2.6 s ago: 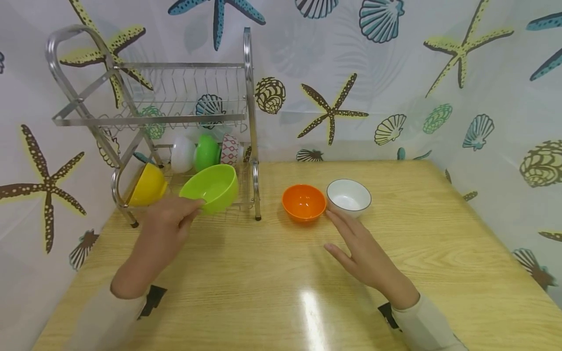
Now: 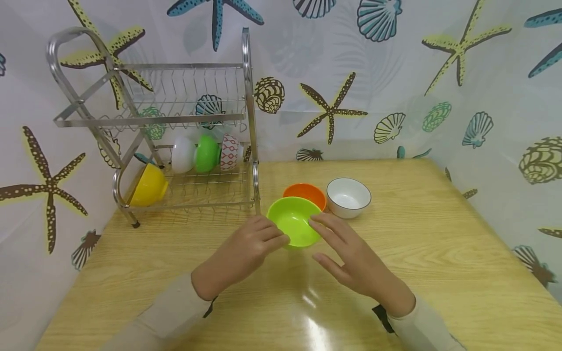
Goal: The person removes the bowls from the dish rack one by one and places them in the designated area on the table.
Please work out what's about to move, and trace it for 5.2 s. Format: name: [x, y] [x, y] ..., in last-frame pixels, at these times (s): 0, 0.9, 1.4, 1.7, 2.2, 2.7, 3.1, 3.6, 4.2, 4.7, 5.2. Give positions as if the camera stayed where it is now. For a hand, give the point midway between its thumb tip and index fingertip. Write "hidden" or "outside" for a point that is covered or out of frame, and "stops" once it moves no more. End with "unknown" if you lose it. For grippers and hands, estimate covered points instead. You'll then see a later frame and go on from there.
lime green plastic bowl: [295, 221] [304, 229] [304, 232] [303, 233] [304, 234] [305, 231] [309, 226] [322, 212] [354, 199] [374, 196] [391, 189]
left hand: [285, 239] [296, 247] [294, 250] [294, 251] [294, 252] [296, 248] [294, 239] [268, 216] [242, 208] [220, 206] [199, 199]
right hand: [312, 236] [307, 252] [306, 255] [309, 256] [311, 258] [312, 256] [315, 248] [330, 236] [358, 222] [374, 217] [391, 208]

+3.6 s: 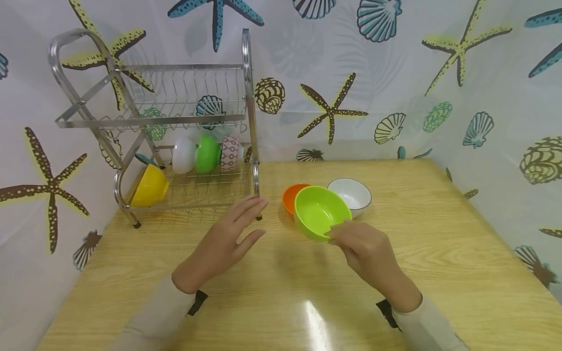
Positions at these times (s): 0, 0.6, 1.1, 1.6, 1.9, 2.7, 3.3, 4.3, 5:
lime green plastic bowl: [322, 213] [355, 199] [375, 196] [393, 189] [402, 186] [405, 184] [399, 192] [392, 196] [393, 196]
left hand: [268, 216] [242, 208] [220, 206] [200, 199] [191, 198] [176, 198] [178, 198] [182, 196] [175, 190]
right hand: [330, 236] [358, 222] [374, 217] [391, 208] [397, 205] [399, 198] [393, 201] [387, 210] [384, 206]

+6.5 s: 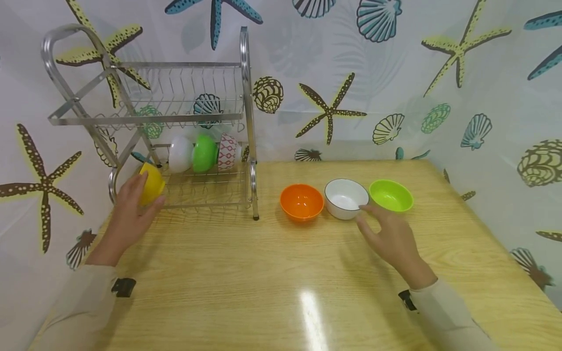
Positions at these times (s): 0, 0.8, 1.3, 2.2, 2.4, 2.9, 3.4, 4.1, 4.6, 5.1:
yellow plastic bowl: [151, 183] [149, 184] [152, 184] [154, 184] [155, 184] [155, 184] [156, 186] [163, 184] [167, 178] [170, 178]
left hand: [163, 184] [154, 179] [154, 189] [154, 190] [154, 190] [152, 189] [152, 189] [158, 186] [163, 184] [168, 187]
right hand: [356, 211] [348, 218] [349, 219] unknown

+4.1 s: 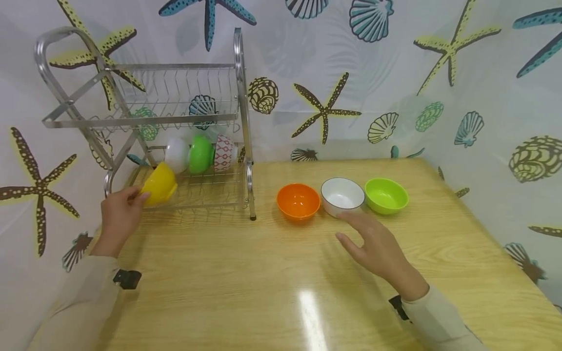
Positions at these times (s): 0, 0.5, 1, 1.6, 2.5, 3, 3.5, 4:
yellow plastic bowl: [159, 185] [163, 180] [166, 179] [172, 181] [191, 183] [212, 192] [237, 205] [261, 216]
left hand: [154, 188] [159, 185] [164, 188] [172, 193] [190, 202] [208, 212] [230, 227] [251, 238]
right hand: [336, 223] [335, 222] [335, 223] [333, 223] [332, 225] [331, 224] [329, 224] [324, 224]

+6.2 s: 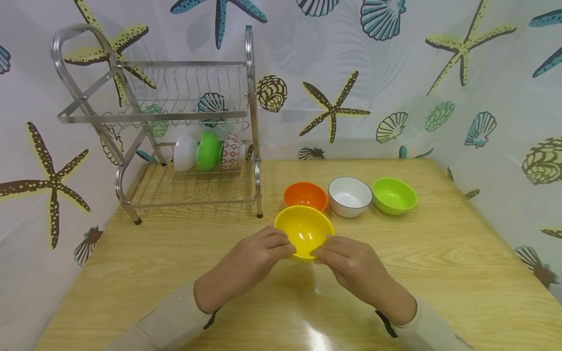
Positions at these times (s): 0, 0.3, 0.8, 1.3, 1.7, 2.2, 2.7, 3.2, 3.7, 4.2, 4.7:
yellow plastic bowl: [304, 232] [305, 231] [310, 224] [343, 204] [376, 186] [398, 181] [397, 186] [394, 193] stops
left hand: [291, 250] [294, 248] [300, 243] [287, 227] [271, 219] [263, 215] [256, 213] [253, 211] stops
right hand: [313, 254] [313, 252] [320, 247] [351, 226] [378, 207] [396, 197] [395, 196] [394, 202] [393, 206] [393, 205] [383, 206]

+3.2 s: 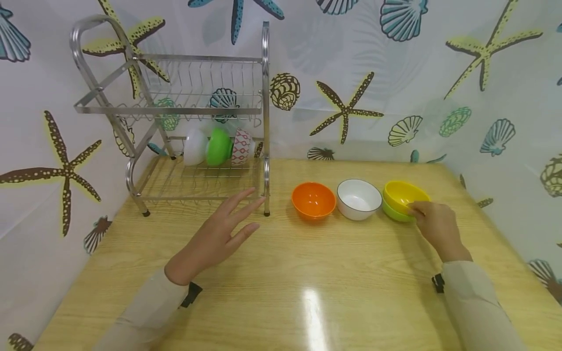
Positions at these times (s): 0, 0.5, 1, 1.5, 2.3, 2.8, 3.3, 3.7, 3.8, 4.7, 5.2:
left hand: [263, 210] [264, 211] [261, 209] [262, 209] [256, 160] [247, 146] [246, 144] [243, 143] [245, 147] [244, 153] [242, 155]
right hand: [405, 207] [404, 211] [403, 210] [394, 211] [365, 221] [357, 227] [353, 235] [352, 238] [351, 238] [351, 243] [348, 248]

